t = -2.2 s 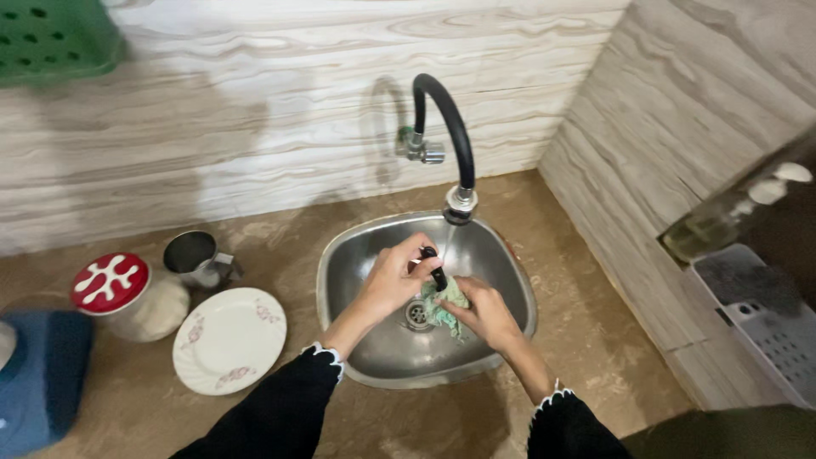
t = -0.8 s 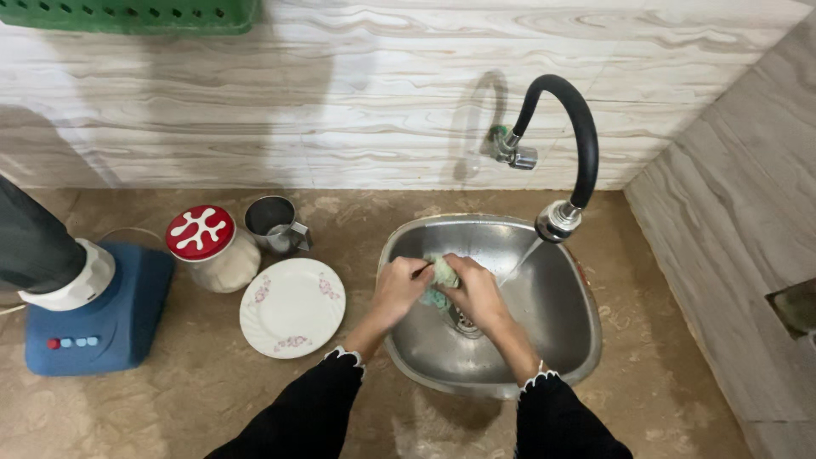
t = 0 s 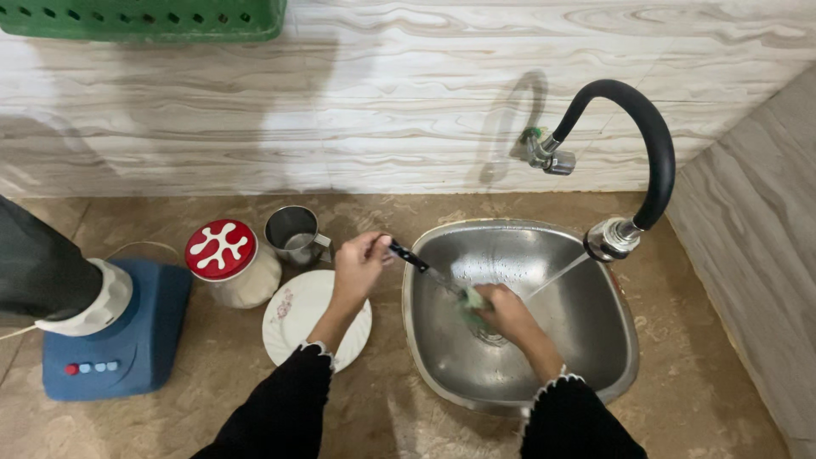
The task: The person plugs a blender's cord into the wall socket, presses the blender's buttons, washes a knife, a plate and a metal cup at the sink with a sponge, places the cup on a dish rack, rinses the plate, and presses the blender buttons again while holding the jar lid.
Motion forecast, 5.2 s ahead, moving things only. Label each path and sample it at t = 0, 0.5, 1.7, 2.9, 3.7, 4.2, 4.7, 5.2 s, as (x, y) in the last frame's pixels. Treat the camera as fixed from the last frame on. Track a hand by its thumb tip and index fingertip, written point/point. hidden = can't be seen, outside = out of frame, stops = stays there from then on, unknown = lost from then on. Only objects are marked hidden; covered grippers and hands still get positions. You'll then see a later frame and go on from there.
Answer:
black-handled knife: (428, 270) (435, 291) (466, 297) stops
green scrubbing cloth: (473, 309) (501, 337) (403, 293) (397, 302) (470, 279) (476, 265) (488, 310) (524, 309)
white floral plate: (316, 321) (316, 321) (333, 317) (424, 314) (450, 287) (474, 322) (465, 276) (483, 333)
left hand: (387, 237)/(392, 238) (412, 268)/(407, 277) (299, 316)/(290, 302) (363, 282)/(390, 294) (393, 255)/(415, 273) (454, 264)/(445, 288) (418, 257)/(433, 265) (486, 280)/(471, 286)
right hand: (471, 312)/(469, 298) (498, 337)/(506, 323) (412, 304)/(403, 277) (403, 335)/(386, 307) (476, 313)/(462, 282) (464, 281)/(471, 232) (486, 294)/(479, 297) (512, 315)/(505, 297)

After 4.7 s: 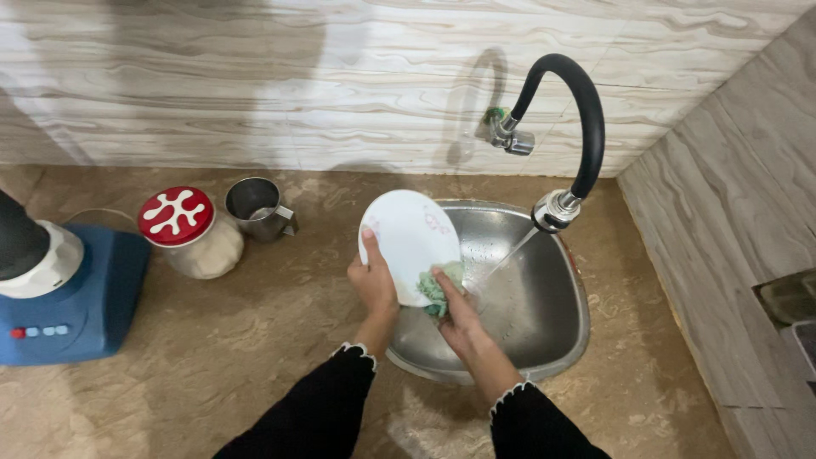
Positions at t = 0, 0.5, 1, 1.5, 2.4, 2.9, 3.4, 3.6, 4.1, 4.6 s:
green scrubbing cloth: (440, 286) (471, 283) (478, 315) (501, 325) (512, 315) (492, 316) (471, 315) (473, 323) (465, 296) (443, 275)
white floral plate: (409, 247) (428, 302) (452, 282) (468, 308) (460, 313) (452, 313) stops
metal cup with handle: (259, 209) (259, 209) (259, 209) (259, 209) (259, 209) (259, 209) (259, 209) (253, 207) (383, 221) (434, 236)
left hand: (369, 230)/(387, 240) (435, 254)/(423, 261) (405, 253)/(412, 266) (427, 307)/(429, 302) (417, 322)/(419, 317) (386, 266)/(377, 261) (291, 210)/(268, 234) (275, 216)/(269, 225) (380, 256)/(380, 257) (428, 280)/(431, 274)
right hand: (436, 269)/(434, 273) (459, 288)/(455, 271) (472, 304)/(471, 304) (494, 315)/(503, 311) (516, 313)/(521, 304) (498, 304)/(488, 304) (476, 305)/(469, 302) (480, 313)/(474, 311) (483, 294)/(476, 283) (439, 246)/(442, 243)

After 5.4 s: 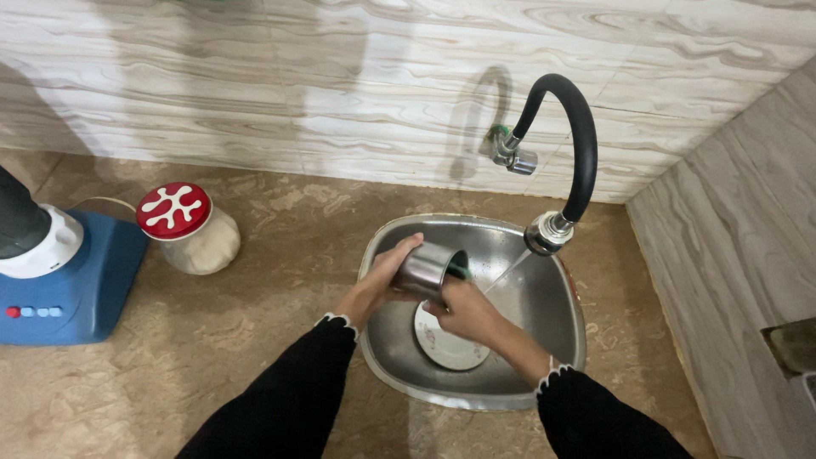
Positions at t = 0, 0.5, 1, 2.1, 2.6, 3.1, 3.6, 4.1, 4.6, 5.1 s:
green scrubbing cloth: (460, 270) (483, 253) hidden hidden (409, 235) (404, 226) (409, 284) (396, 256) (408, 247) (410, 255)
metal cup with handle: (431, 269) (444, 260) (444, 265) (436, 265) (403, 270) (398, 262) (395, 243) (382, 231) (378, 257) (374, 273)
left hand: (417, 234)/(420, 250) (434, 225)/(439, 242) (433, 232)/(437, 236) (432, 237)/(433, 241) (391, 268)/(393, 251) (380, 266)/(387, 256) (371, 266)/(364, 239) (375, 261)/(357, 229) (348, 258)/(358, 228) (362, 264)/(385, 252)
right hand: (424, 304)/(422, 284) (468, 297)/(461, 288) (444, 298)/(436, 274) (435, 286)/(436, 262) (412, 262)/(408, 242) (407, 242)/(406, 221) (425, 252)/(401, 261) (397, 260)/(394, 249) (426, 262)/(412, 239) (389, 312)/(375, 288)

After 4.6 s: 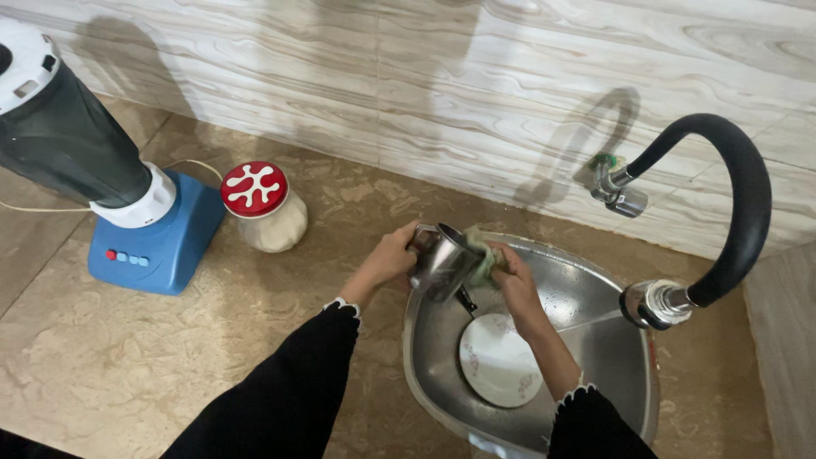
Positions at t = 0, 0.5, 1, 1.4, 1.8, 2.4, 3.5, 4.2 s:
green scrubbing cloth: (482, 258) (483, 268) (484, 279) (475, 261) (468, 247) (459, 230) (404, 193) (404, 193)
metal cup with handle: (447, 263) (443, 281) (463, 278) (449, 271) (443, 274) (392, 251) (518, 314) (529, 311)
left hand: (412, 251)/(427, 222) (426, 261)/(451, 252) (442, 270)/(467, 244) (437, 308)/(450, 235) (433, 301)/(451, 243) (398, 285)/(378, 222) (529, 313)/(517, 300) (508, 282)/(524, 296)
right hand: (493, 270)/(482, 243) (447, 316)/(435, 288) (480, 250)/(466, 247) (443, 302)/(439, 269) (437, 297)/(438, 276) (480, 218)/(471, 214) (558, 294)/(539, 288) (536, 312)/(537, 295)

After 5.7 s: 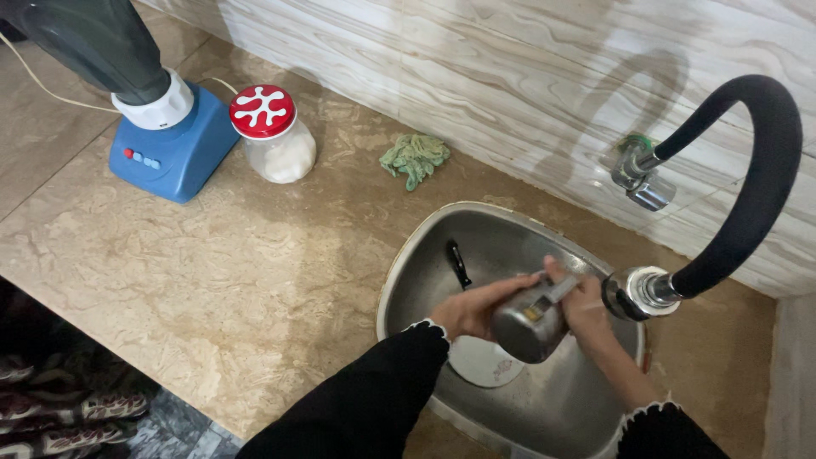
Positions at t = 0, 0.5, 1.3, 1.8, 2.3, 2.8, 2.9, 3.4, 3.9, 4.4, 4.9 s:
metal cup with handle: (533, 319) (524, 317) (544, 287) (555, 297) (531, 303) (521, 312) (517, 319) (521, 325) (538, 316) (526, 315) (516, 317)
left hand: (527, 280)/(536, 299) (522, 275)/(535, 279) (551, 319)/(540, 255) (538, 315)/(567, 278) (529, 339)/(531, 273) (534, 338)/(516, 279) (532, 320)/(501, 282) (521, 291)/(534, 312) (534, 354)/(528, 282) (526, 352)/(521, 281) (533, 332)/(509, 282)
right hand: (555, 264)/(551, 288) (555, 302)/(525, 285) (531, 316)/(536, 310) (531, 336)/(525, 310) (552, 320)/(535, 312) (554, 309)/(535, 307) (560, 301)/(544, 294) (553, 303)/(535, 312) (537, 309)/(530, 317) (543, 316)/(526, 311) (557, 311)/(541, 311)

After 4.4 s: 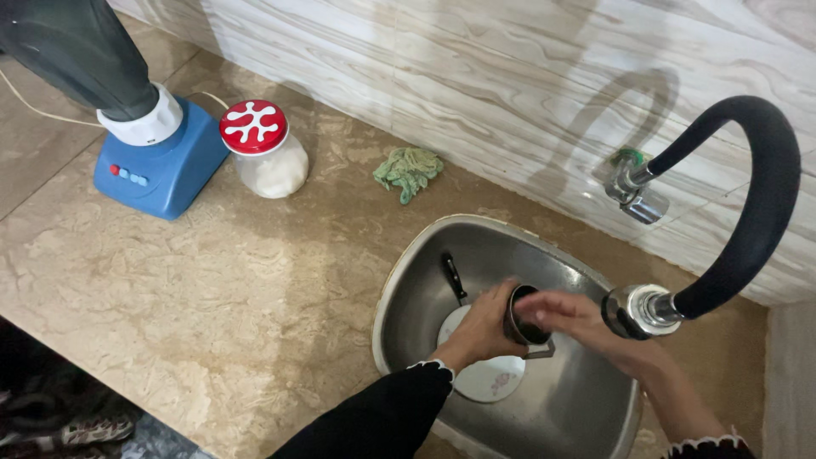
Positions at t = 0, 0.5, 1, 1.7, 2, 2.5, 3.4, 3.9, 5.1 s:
metal cup with handle: (525, 316) (515, 319) (523, 324) (532, 308) (549, 346) (530, 346) (492, 321) (490, 313) (191, 331)
chrome tap knob: (648, 207) (648, 207) (648, 207) (648, 207) (648, 207) (682, 212) (699, 201) (699, 201) hidden
left hand: (526, 354)/(520, 282) (533, 334)/(508, 283) (526, 296)/(524, 310) (543, 349)/(526, 276) (560, 352)/(541, 300) (535, 310)/(524, 331) (485, 284)/(485, 309) (471, 277)/(479, 315) (164, 350)/(162, 325)
right hand: (543, 318)/(525, 313) (556, 312)/(540, 311) (577, 288)/(563, 298) (570, 309)/(555, 304) (611, 292)/(580, 267) (668, 220)/(694, 206) (524, 312)/(534, 287) (527, 359)/(532, 274) (224, 366)/(186, 278)

